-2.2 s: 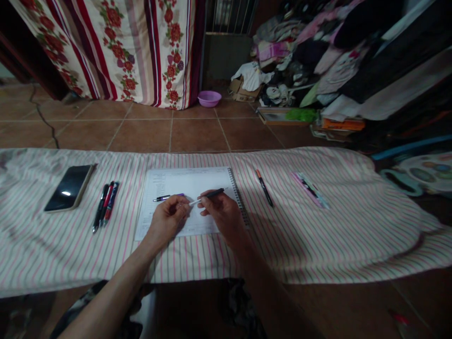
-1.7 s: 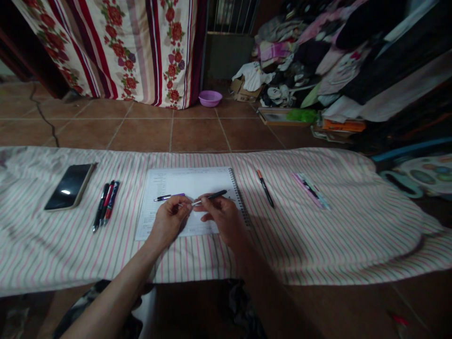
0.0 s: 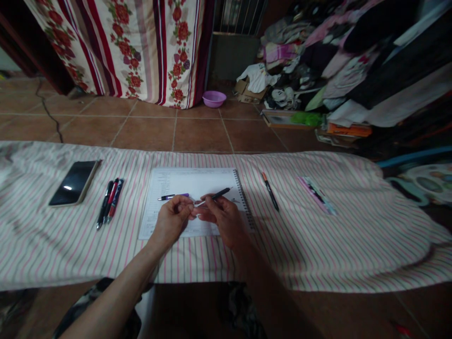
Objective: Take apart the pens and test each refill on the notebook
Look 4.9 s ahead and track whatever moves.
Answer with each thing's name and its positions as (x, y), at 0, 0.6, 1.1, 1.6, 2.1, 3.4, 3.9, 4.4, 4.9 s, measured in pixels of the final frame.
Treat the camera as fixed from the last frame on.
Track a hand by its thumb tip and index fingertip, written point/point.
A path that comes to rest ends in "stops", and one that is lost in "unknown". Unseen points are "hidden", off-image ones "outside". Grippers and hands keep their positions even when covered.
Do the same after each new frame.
black pen grip section: (220, 193) (225, 192) (225, 189) (221, 187) (220, 188) (204, 189) stops
purple pen barrel: (174, 197) (174, 197) (177, 195) (179, 198) (179, 199) (184, 202) (185, 196) (184, 200) (186, 201)
white pen refill: (200, 203) (203, 199) (204, 192) (199, 191) (197, 193) hidden hidden hidden hidden
left hand: (196, 206)/(192, 205) (189, 203)/(190, 201) (177, 199)/(182, 193) (178, 199)/(182, 197) (178, 200)/(182, 197) (188, 202)/(189, 199) stops
right hand: (206, 196)/(202, 199) (211, 194)/(205, 197) (211, 188)/(208, 192) (206, 187)/(202, 190) (205, 188)/(200, 191) (191, 193)/(189, 191) (200, 190)/(201, 178) (202, 189)/(197, 187) (202, 188)/(200, 181)

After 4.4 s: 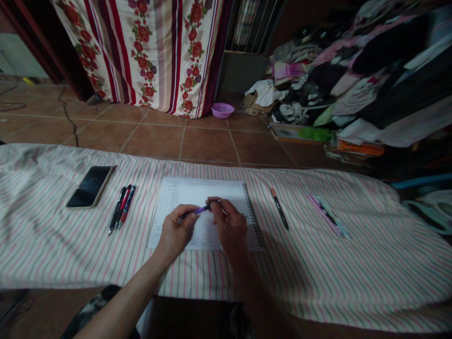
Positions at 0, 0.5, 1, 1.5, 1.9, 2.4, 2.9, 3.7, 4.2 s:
black pen grip section: (213, 204) (214, 202) (215, 204) (212, 205) (208, 206) (211, 208) (207, 204) (206, 204) (203, 202)
left hand: (196, 215)/(198, 211) (197, 215)/(199, 211) (199, 217)/(201, 217) (198, 219)/(200, 216) (197, 220)/(199, 222) (197, 220)/(199, 216) (199, 219)/(197, 216) (197, 218)/(196, 216) (195, 215)/(196, 213)
right hand: (214, 203)/(208, 200) (214, 202)/(211, 195) (213, 203)/(212, 200) (210, 204)/(209, 202) (205, 208)/(204, 205) (204, 207)/(208, 214) (206, 208)/(203, 199) (214, 205)/(211, 198) (257, 197)/(252, 193)

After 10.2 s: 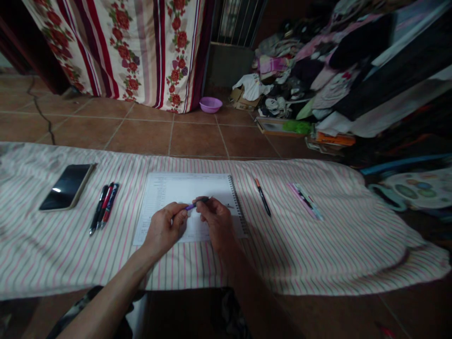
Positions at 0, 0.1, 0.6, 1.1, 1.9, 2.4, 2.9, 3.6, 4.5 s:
black pen grip section: (200, 202) (200, 202) (200, 201) (213, 228) hidden hidden hidden hidden hidden
purple pen barrel: (185, 210) (185, 210) (185, 209) (195, 230) hidden hidden hidden hidden hidden
left hand: (185, 211)/(190, 211) (185, 211)/(190, 210) (185, 210)/(190, 210) (189, 238)/(198, 230) unknown
right hand: (197, 203)/(196, 201) (198, 202)/(196, 199) (197, 203)/(197, 198) (209, 229)/(206, 223) unknown

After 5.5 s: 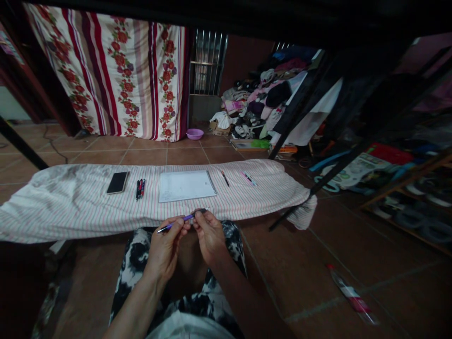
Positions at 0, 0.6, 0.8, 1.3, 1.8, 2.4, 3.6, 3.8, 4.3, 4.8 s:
black pen grip section: (198, 213) (196, 212) (197, 211) (196, 212) (196, 212) (196, 214) (198, 215) (198, 216) (187, 203) (188, 200)
purple pen barrel: (177, 223) (175, 222) (175, 222) (174, 222) (173, 223) (172, 224) (182, 228) (183, 229) (180, 215) (183, 208)
left hand: (185, 219)/(183, 218) (183, 219)/(180, 219) (183, 218)/(180, 218) (183, 219)/(180, 219) (182, 220)/(179, 220) (183, 221)/(181, 220) (188, 229)/(191, 226) (189, 229)/(193, 229) (182, 214)/(183, 220) (184, 207)/(185, 215)
right hand: (196, 212)/(197, 214) (196, 212)/(195, 210) (195, 213)/(194, 210) (197, 212)/(196, 210) (195, 214)/(195, 209) (195, 214)/(195, 215) (197, 217)/(194, 214) (196, 217)/(194, 216) (203, 201)/(203, 200) (207, 183)/(206, 181)

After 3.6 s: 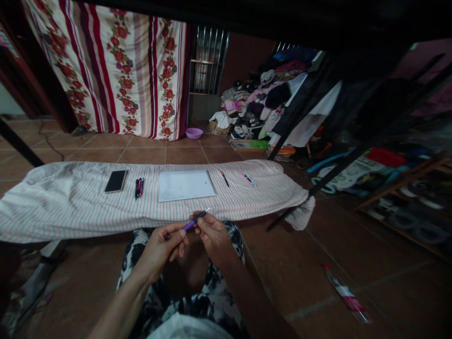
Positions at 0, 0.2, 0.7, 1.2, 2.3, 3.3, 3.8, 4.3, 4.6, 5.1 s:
black pen grip section: (200, 217) (199, 217) (188, 204) (189, 200) (188, 204) (191, 211) (192, 212) (191, 212) (192, 212) (194, 215)
purple pen barrel: (184, 230) (185, 231) (181, 216) (183, 208) (181, 216) (180, 225) (178, 226) stops
small metal pen tip cone: (207, 183) (207, 183) (207, 183) (208, 180) (198, 190) (198, 203) (198, 205) (199, 205) (199, 205) (201, 210)
left hand: (190, 231)/(193, 228) (191, 230)/(194, 230) (183, 215)/(183, 221) (184, 208)/(185, 215) (184, 216)/(185, 217) (184, 225)/(185, 225) (184, 226)/(185, 223) (183, 227)/(183, 221) (182, 227)/(183, 221) (181, 229)/(186, 220)
right hand: (199, 218)/(195, 215) (198, 218)/(195, 217) (203, 201)/(204, 201) (207, 183)/(206, 181) (199, 189)/(198, 189) (199, 201)/(198, 201) (199, 203)/(197, 203) (199, 205)/(197, 203) (199, 207)/(197, 203) (199, 208)/(203, 214)

